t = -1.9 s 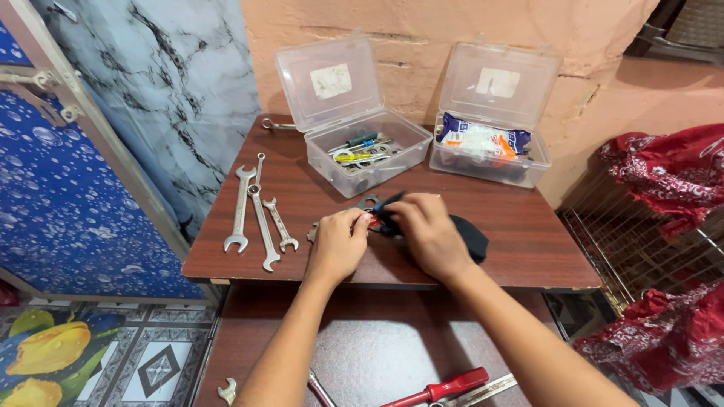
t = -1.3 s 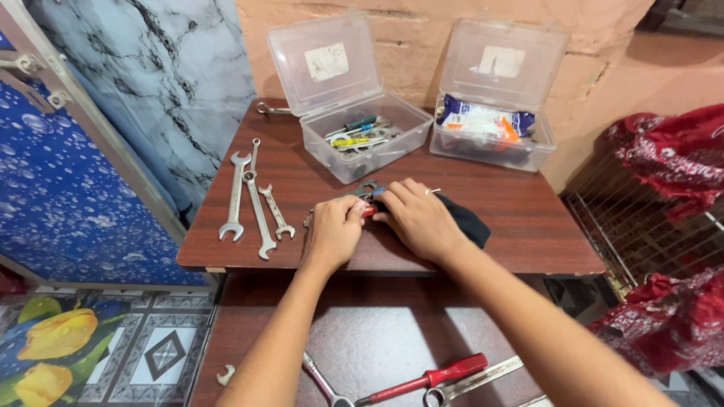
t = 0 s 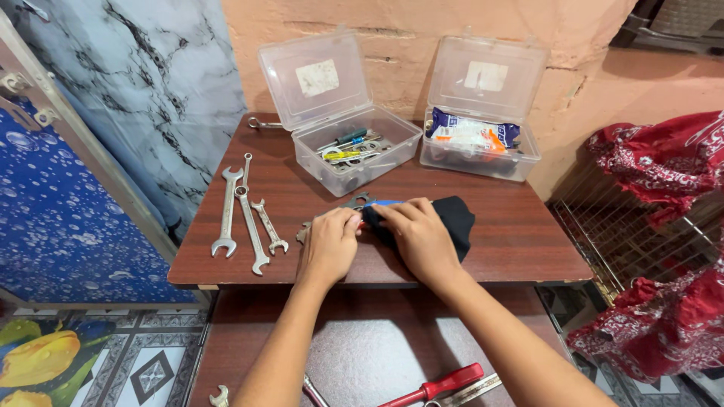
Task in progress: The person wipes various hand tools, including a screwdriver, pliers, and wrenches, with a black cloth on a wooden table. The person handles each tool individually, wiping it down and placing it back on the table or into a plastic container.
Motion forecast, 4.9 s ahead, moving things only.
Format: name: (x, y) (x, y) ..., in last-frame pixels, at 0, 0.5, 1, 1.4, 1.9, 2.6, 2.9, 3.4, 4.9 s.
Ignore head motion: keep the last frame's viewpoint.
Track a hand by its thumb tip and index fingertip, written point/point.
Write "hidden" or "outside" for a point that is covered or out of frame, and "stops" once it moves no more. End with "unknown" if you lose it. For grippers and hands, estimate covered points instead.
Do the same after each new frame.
small red-handled screwdriver: (362, 226) (357, 219) (362, 220) (370, 220) (364, 221) (373, 222) stops
black cloth: (443, 224) (440, 223) (452, 225) (459, 223) (449, 222) (458, 225) (465, 224) (467, 224) (481, 229)
right hand: (390, 227)/(375, 205) (387, 236)/(369, 220) (402, 217)/(389, 202) (422, 214)/(411, 199) (382, 229)/(382, 214) (392, 216)/(393, 210) (408, 209)/(405, 200) (424, 213)/(417, 196) (428, 208)/(429, 198)

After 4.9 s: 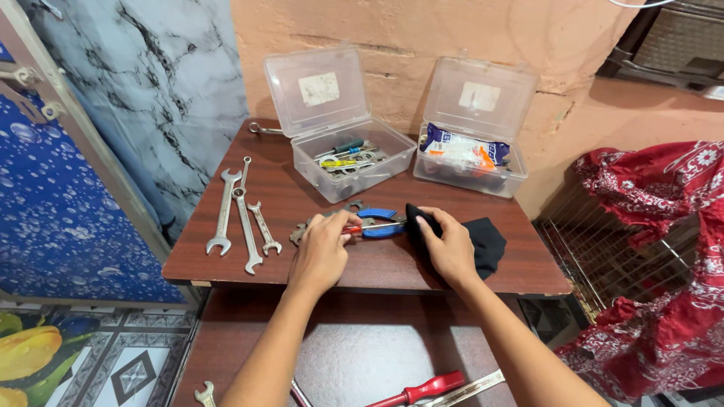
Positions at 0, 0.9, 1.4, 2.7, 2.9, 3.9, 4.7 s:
small red-handled screwdriver: (362, 228) (380, 232) (380, 233) (426, 212) (399, 223) (386, 224) (388, 228)
black cloth: (469, 242) (474, 242) (473, 242) (461, 249) (449, 250) (466, 235) (460, 236)
left hand: (347, 236)/(357, 223) (371, 236)/(360, 239) (365, 229)/(354, 251) (410, 238)/(407, 228) (384, 197)/(379, 186) (349, 209)/(354, 206) (373, 216)/(376, 216)
right hand: (419, 220)/(420, 210) (436, 211)/(434, 219) (442, 208)/(440, 212) (426, 220)/(419, 220) (404, 230)/(409, 232) stops

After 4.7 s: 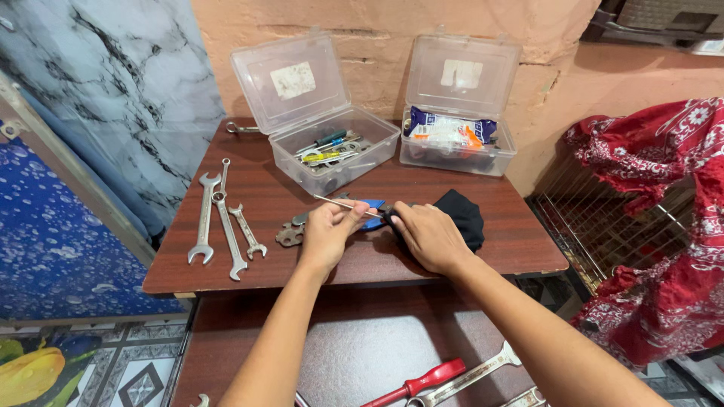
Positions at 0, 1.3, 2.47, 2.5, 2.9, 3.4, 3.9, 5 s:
small red-handled screwdriver: (379, 216) (369, 214) (378, 212) (379, 212) (365, 208) (381, 215) (362, 211) (374, 217)
left hand: (363, 205)/(367, 204) (349, 199)/(352, 205) (353, 195)/(361, 194) (352, 196)/(361, 194) (342, 191)/(345, 196) (368, 204)/(367, 195) (339, 191)/(337, 202) (351, 201)/(350, 210)
right hand: (395, 220)/(400, 218) (388, 232)/(380, 208) (382, 222)/(395, 217) (382, 222)/(395, 217) (382, 222)/(393, 213) (383, 225)/(387, 215) (379, 227)/(389, 213) (385, 232)/(391, 219)

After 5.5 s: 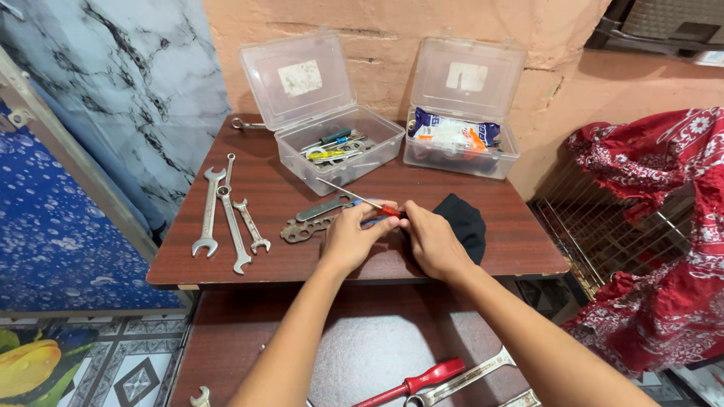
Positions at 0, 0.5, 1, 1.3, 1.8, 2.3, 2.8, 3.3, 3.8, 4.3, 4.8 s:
small red-handled screwdriver: (380, 208) (365, 195) (368, 199) (385, 215) (383, 220) (379, 212) (367, 215) (365, 219) (384, 225) (380, 215) (358, 194)
black cloth: (456, 226) (460, 228) (471, 225) (455, 226) (446, 226) (436, 220) (460, 228) (455, 229) (442, 236) (478, 225) (477, 219)
left hand: (393, 223)/(390, 209) (368, 190)/(373, 192) (358, 212)/(361, 202) (362, 220)/(366, 212) (357, 223)/(339, 205) (357, 210)/(353, 211) (342, 200)/(355, 215) (364, 210)/(360, 224) (370, 217)/(364, 229) (366, 223)/(362, 209) (338, 200)/(342, 192)
right hand: (401, 221)/(403, 215) (401, 212)/(412, 203) (425, 201)/(425, 184) (393, 230)/(381, 208) (385, 230)/(371, 207) (442, 197)/(435, 179) (387, 218)/(385, 202) (382, 223)/(382, 208) (440, 231)/(437, 218) (413, 217)/(406, 201) (458, 191)/(458, 182)

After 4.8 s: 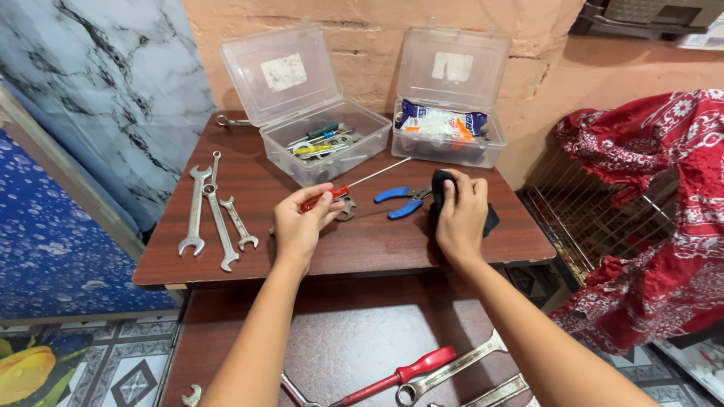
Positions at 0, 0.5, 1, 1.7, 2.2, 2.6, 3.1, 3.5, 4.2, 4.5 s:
small red-handled screwdriver: (347, 188) (358, 194) (405, 187) (377, 208) (386, 219) (366, 211) (379, 209) (347, 213) hidden hidden
black cloth: (466, 208) (394, 222) (409, 226) (431, 227) (445, 221) (445, 219) (445, 219) (443, 215) (446, 217) (450, 219)
left hand: (327, 194)/(332, 186) (334, 197)/(339, 195) (396, 217)/(400, 204) (362, 179)/(368, 178) (366, 196)/(363, 201) (349, 190)/(346, 203) (380, 201)/(385, 196) (341, 191)/(348, 184) (328, 139)/(336, 131) (336, 146)/(342, 138)
right hand: (447, 181)/(446, 172) (403, 194)/(398, 190) (413, 192)/(398, 192) (388, 200)/(386, 209) (427, 205)/(422, 199) (378, 220)/(379, 206) (384, 221)/(392, 209) (385, 215)/(394, 231) (386, 211)/(402, 188) (389, 211)/(405, 189)

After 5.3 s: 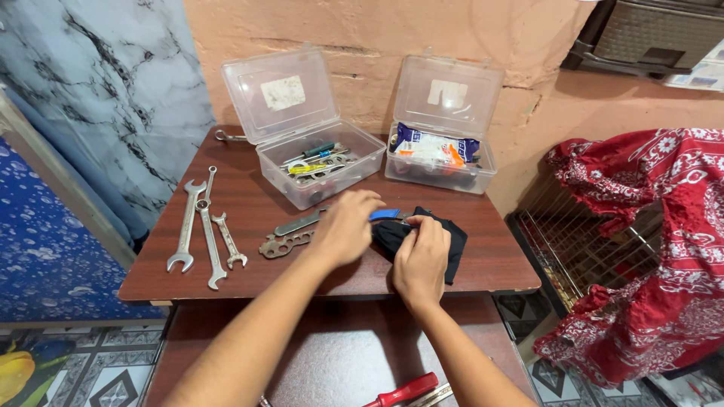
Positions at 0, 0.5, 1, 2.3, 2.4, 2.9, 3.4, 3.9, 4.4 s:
black cloth: (433, 242) (423, 234) (393, 264) (408, 254) (420, 248) (397, 260) (387, 280) (405, 274) (406, 243)
blue-handled pliers: (390, 216) (386, 228) (374, 250) (378, 260) (381, 259) (375, 262) (369, 259) (369, 260) (378, 257)
left hand: (364, 220)/(380, 206) (379, 245)/(377, 227) (370, 281)/(360, 232) (373, 281)/(362, 234) (373, 281)/(362, 235) (374, 281)/(361, 236) (374, 284)/(363, 237) (372, 285)/(364, 238) (375, 286)/(358, 228)
right hand: (410, 230)/(410, 222) (426, 236)/(438, 221) (376, 270)/(370, 256) (424, 257)/(398, 239) (437, 252)/(413, 235) (415, 263)/(388, 247) (406, 282)/(377, 266) (402, 279)/(376, 263) (415, 238)/(402, 225)

